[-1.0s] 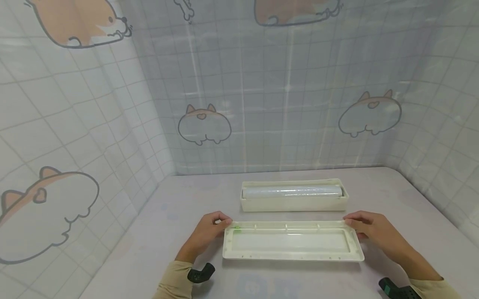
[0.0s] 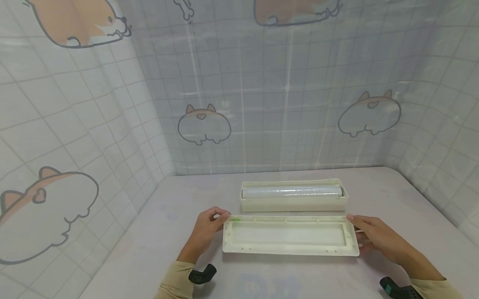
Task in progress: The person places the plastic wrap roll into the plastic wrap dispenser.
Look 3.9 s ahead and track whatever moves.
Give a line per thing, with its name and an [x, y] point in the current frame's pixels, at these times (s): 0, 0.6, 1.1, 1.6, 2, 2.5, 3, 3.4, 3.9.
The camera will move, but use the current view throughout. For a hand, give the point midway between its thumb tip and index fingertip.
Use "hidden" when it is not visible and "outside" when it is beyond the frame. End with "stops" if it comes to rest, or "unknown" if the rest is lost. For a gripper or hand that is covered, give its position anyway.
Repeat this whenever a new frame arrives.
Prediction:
white plastic wrap dispenser lid: [290, 235] [290, 231] [291, 225] [292, 219] [295, 214] [296, 207] [301, 204] [302, 198] [301, 193]
left hand: [223, 217] [224, 214] [224, 213] [225, 211] [227, 208] [229, 202] [232, 199] [233, 195] [233, 190]
right hand: [344, 220] [343, 215] [346, 207] [347, 204] [352, 202] [355, 195] [358, 191] [361, 189] [360, 185]

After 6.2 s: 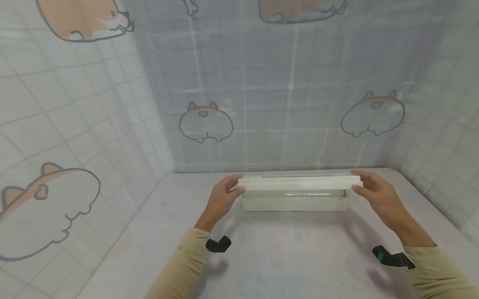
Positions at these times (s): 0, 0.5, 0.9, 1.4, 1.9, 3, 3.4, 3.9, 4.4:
left hand: [237, 183] [237, 186] [237, 185] [239, 188] [240, 188] [240, 192] stops
right hand: [348, 181] [345, 180] [348, 178] [346, 181] [344, 182] [342, 184] stops

